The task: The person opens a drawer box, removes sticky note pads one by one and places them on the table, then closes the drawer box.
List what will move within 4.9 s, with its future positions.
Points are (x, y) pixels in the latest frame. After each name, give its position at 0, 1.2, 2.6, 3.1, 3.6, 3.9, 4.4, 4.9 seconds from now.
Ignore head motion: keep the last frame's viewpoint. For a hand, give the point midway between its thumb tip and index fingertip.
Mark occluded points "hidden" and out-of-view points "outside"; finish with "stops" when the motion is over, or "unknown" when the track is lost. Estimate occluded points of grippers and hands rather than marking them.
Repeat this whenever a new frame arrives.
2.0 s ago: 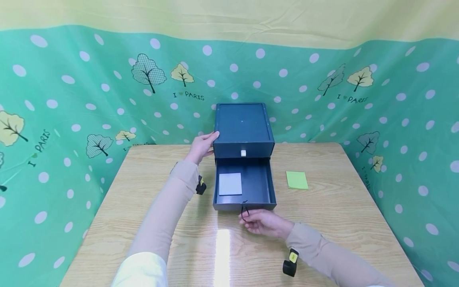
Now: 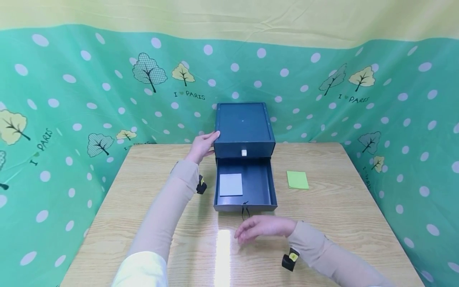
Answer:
right hand: (236, 240) (230, 182) (227, 183) (232, 185) stops

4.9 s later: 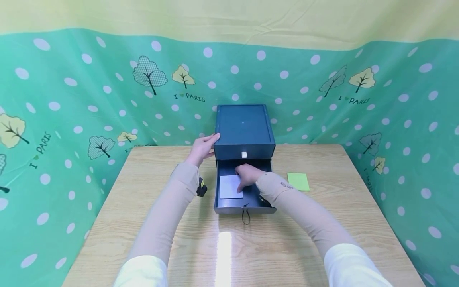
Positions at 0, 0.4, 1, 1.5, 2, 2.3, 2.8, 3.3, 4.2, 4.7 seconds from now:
light blue sticky note pad: (231, 187) (231, 187) (230, 185) (230, 185) (231, 184) (231, 183) (231, 181) (232, 179) (236, 178) (243, 176)
right hand: (233, 185) (234, 184) (235, 179) (234, 177) (234, 177) (235, 177) (236, 175) (237, 173) (241, 171) (248, 170)

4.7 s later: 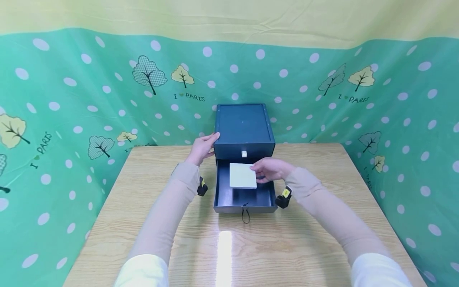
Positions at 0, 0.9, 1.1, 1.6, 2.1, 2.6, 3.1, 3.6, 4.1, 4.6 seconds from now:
light blue sticky note pad: (242, 175) (254, 173) (256, 174) (262, 173) (269, 171) (281, 174) (289, 182) (291, 188) (296, 194) (301, 201)
right hand: (247, 169) (260, 168) (262, 168) (265, 167) (275, 167) (285, 170) (293, 179) (296, 185) (300, 191) (304, 198)

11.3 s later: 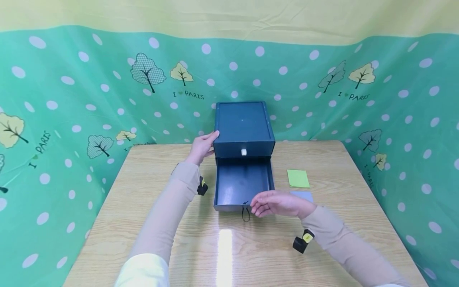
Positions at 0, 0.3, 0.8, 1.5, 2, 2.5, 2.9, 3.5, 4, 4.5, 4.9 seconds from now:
right hand: (252, 206) (249, 216) (250, 225) (244, 224) (240, 221) (239, 223) (239, 224) (240, 223) (240, 221) (240, 218) (241, 214)

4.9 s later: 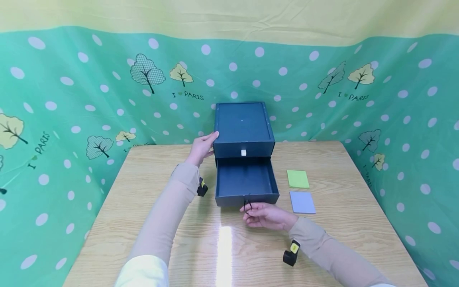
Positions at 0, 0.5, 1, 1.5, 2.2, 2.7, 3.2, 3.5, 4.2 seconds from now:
dark blue drawer with cord pull: (246, 183) (246, 181) (246, 181) (245, 179) (245, 177) (245, 177) stops
right hand: (241, 215) (240, 211) (240, 209) (239, 207) (240, 203) (239, 200) (239, 198) (239, 195) (239, 192)

